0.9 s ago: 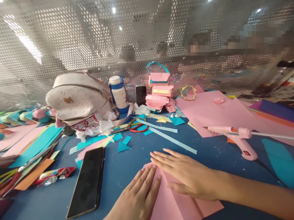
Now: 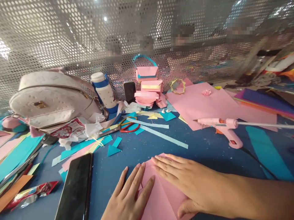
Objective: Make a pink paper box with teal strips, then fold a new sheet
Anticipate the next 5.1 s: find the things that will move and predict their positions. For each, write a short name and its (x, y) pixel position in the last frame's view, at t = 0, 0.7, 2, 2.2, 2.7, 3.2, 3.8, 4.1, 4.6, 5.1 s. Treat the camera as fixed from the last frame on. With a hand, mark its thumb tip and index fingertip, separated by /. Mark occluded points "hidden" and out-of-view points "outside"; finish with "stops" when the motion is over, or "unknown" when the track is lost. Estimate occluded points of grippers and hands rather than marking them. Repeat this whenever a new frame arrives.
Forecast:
creased pink paper sheet: (162, 193) (165, 190) (158, 199) (161, 196) (178, 192) (178, 189) (178, 187) (178, 187) (169, 197) (166, 204)
left hand: (151, 203)/(154, 177) (153, 200)/(156, 176) (146, 219)/(146, 193) (151, 219)/(149, 188) (168, 198)/(167, 167) (171, 192)/(171, 163) (167, 190)/(174, 166) (166, 189)/(174, 167) (165, 192)/(175, 168) (158, 174)/(167, 168)
right hand: (175, 217)/(153, 167) (178, 206)/(156, 163) (144, 215)/(134, 172) (152, 208)/(140, 169) (175, 160)/(170, 159) (177, 162)/(170, 162) (177, 164)/(172, 161) (194, 173)/(195, 179) (185, 164)/(182, 166) (171, 162)/(169, 156)

